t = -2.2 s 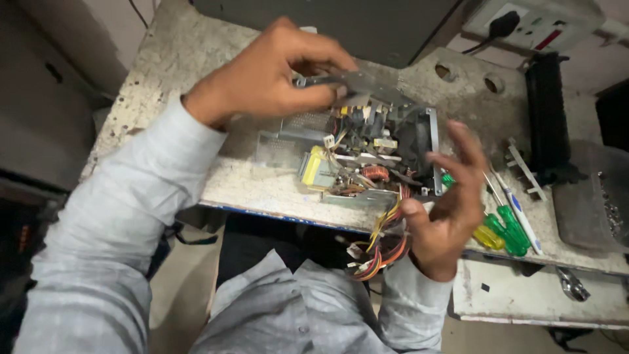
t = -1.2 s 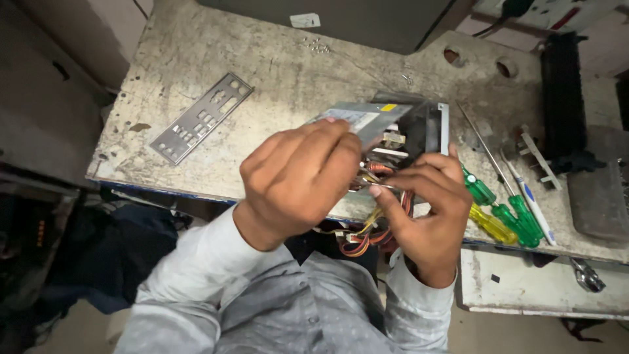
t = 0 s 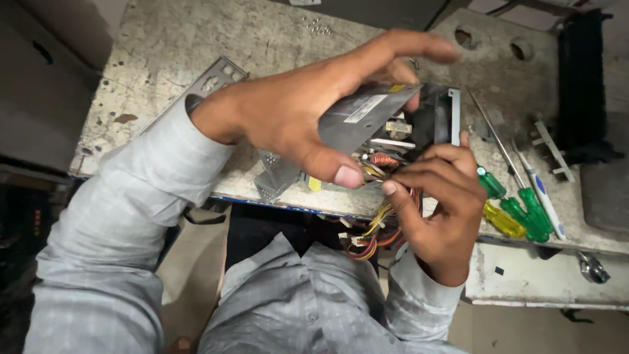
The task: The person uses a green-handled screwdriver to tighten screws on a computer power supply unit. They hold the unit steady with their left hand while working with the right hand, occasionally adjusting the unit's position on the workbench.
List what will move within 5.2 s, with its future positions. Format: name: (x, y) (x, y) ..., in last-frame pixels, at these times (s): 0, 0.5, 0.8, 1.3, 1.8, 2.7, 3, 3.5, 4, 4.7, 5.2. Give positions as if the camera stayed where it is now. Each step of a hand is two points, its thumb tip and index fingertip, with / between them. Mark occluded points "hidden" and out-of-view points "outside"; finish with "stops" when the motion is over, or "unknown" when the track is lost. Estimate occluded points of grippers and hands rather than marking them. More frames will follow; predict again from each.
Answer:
open computer power supply unit with coloured wires: (403, 141) (398, 144) (395, 132) (391, 127) (391, 125) (385, 126) (385, 124) (390, 127) stops
grey perforated metal power supply cover: (339, 123) (342, 134) (321, 116) (313, 112) (293, 105) (282, 101) (282, 100) (283, 100) (284, 98) (294, 96) (289, 97)
green-handled screwdriver with metal collar: (479, 169) (479, 169) (479, 169) (479, 169) (479, 169) (479, 169) (479, 169) (479, 169) (479, 169) (470, 153) (523, 212)
left hand: (344, 185)/(425, 64) (375, 201)/(452, 131) (333, 148)/(387, 86) (285, 141)/(360, 54) (244, 116)/(310, 36) (232, 97)/(297, 46) (237, 93)/(292, 58) (245, 100)/(294, 66) (246, 98)/(292, 71) (274, 103)/(301, 93) unknown
right hand: (384, 186)/(392, 178) (384, 188)/(395, 178) (380, 182)/(388, 174) (373, 178)/(382, 174) (356, 181)/(367, 171) (416, 186)/(433, 135) (419, 181)/(439, 137) (284, 254)/(301, 209) (402, 326)/(386, 242) (470, 172)/(481, 165) (489, 243)/(494, 235)

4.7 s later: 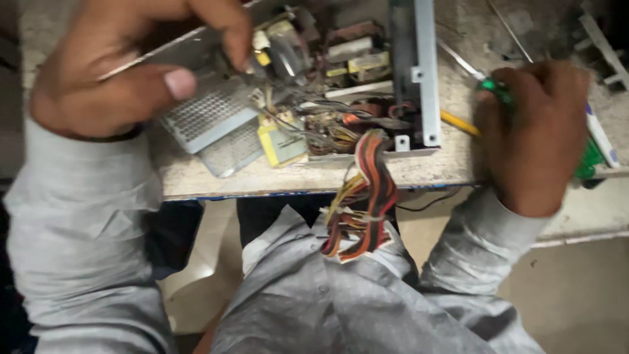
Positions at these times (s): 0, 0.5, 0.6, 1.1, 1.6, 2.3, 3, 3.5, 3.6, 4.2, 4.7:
open computer power supply unit with coloured wires: (366, 79) (366, 79) (366, 79) (369, 70) (366, 68) (366, 70) (354, 71) (353, 71) (354, 70) (357, 74) (355, 75)
grey perforated metal power supply cover: (216, 69) (213, 71) (212, 71) (229, 69) (221, 71) (224, 69) (202, 71) (198, 71) (200, 70) (220, 73) (218, 72)
green-handled screwdriver with metal collar: (486, 84) (564, 156) (528, 145) (398, 135) (405, 135) (402, 138) (398, 138) (400, 137) (398, 135) stops
right hand: (489, 105)/(504, 95) (517, 194)/(523, 184) (484, 201)/(489, 191) (418, 180)/(424, 155) (430, 194)/(440, 166) (426, 188)/(436, 161) (422, 174)/(431, 149) (425, 177)/(436, 156) (426, 179)/(435, 156) (409, 162)/(425, 133) (408, 163)/(410, 117)

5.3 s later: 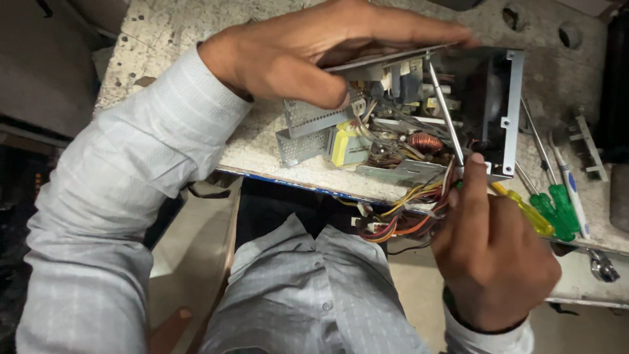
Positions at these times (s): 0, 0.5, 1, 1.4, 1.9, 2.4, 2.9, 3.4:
open computer power supply unit with coloured wires: (442, 116) (444, 114) (443, 115) (436, 118) (440, 121) (452, 131) (456, 135) (451, 133)
grey perforated metal power supply cover: (359, 81) (360, 79) (363, 81) (365, 85) (366, 85) (385, 82) (400, 93) (396, 92)
green-handled screwdriver with metal collar: (461, 165) (465, 175) (461, 176) (461, 181) (462, 184) (515, 194) (599, 176) (610, 163)
left hand: (322, 107)/(442, 37) (333, 114)/(450, 45) (326, 115)/(449, 47) (334, 123)/(449, 55) (337, 127)/(452, 56) (380, 93)/(445, 65) (324, 160)/(436, 53) (310, 167)/(386, 101)
right hand: (468, 186)/(479, 158) (474, 230)/(485, 168) (478, 226)/(474, 170) (456, 227)/(485, 169) (451, 216)/(480, 176) (527, 232)/(554, 208) (555, 205)/(575, 184) (578, 184)/(590, 154)

